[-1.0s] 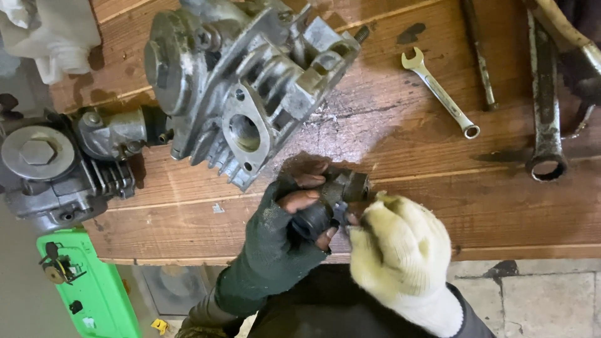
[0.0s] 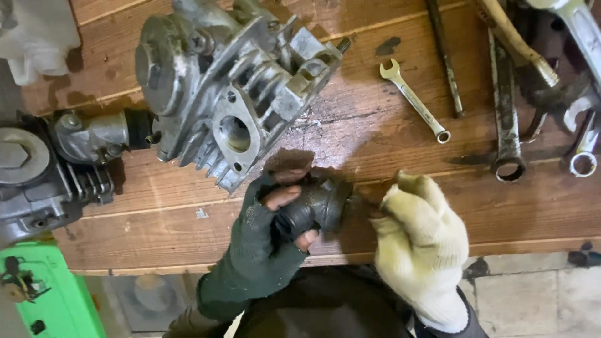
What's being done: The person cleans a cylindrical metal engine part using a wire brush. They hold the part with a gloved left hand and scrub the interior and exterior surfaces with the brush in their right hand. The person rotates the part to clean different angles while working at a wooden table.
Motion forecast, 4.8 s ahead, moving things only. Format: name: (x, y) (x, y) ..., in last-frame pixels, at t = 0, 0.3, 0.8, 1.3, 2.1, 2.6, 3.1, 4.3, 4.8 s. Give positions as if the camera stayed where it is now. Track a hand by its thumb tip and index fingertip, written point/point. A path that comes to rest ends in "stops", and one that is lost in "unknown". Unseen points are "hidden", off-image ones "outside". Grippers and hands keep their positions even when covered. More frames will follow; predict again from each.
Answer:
dark metal elbow-shaped engine part: (316, 207) (302, 208) (306, 208) (310, 208) stops
small thin metal cleaning tool: (370, 202) (357, 193) (333, 218) (332, 216) (331, 220) (333, 217) (332, 214) (335, 201) (336, 218)
left hand: (312, 228)/(299, 191) (302, 230)/(285, 189) (304, 227)/(300, 179) (308, 226)/(300, 184) (299, 218)/(300, 188) (302, 218)/(301, 187) (298, 218)/(300, 188) (310, 222)/(300, 184) (316, 225)/(302, 184)
right hand: (377, 206)/(384, 200) (378, 201)/(387, 188) (362, 211)/(345, 205) (354, 204)/(343, 201) (369, 211)/(345, 203) (364, 210)/(346, 201) (363, 206)/(344, 202) (375, 203)/(355, 188) (367, 209)/(348, 204)

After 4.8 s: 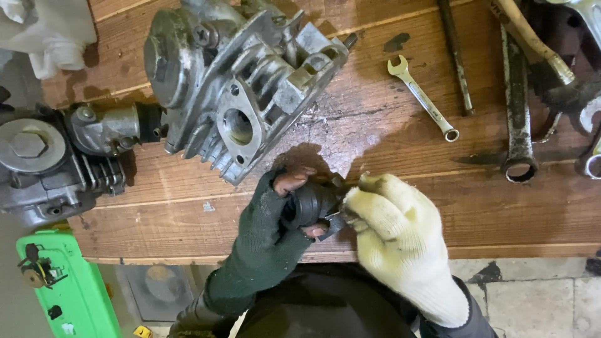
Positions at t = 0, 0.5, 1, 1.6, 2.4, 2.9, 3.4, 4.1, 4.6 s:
dark metal elbow-shaped engine part: (314, 206) (314, 205) (312, 205) (318, 208) (313, 214) (308, 216) (313, 214) (315, 215) (312, 219)
small thin metal cleaning tool: (336, 214) (338, 212) (324, 222) (349, 198) hidden hidden (359, 194) (376, 209) (333, 191)
left hand: (317, 220)/(303, 179) (307, 218)/(301, 175) (314, 222)/(303, 177) (315, 221)/(303, 180) (306, 236)/(280, 206) (307, 241)/(297, 215) (307, 236)/(286, 201) (291, 228)/(295, 178) (281, 219)/(299, 173)
right hand: (368, 207)/(348, 200) (381, 215)/(357, 200) (365, 213)/(341, 212) (388, 201)/(370, 188) (377, 210)/(362, 193) (322, 231)/(333, 192) (374, 202)/(362, 186) (387, 207)/(375, 197) (358, 206)/(340, 200)

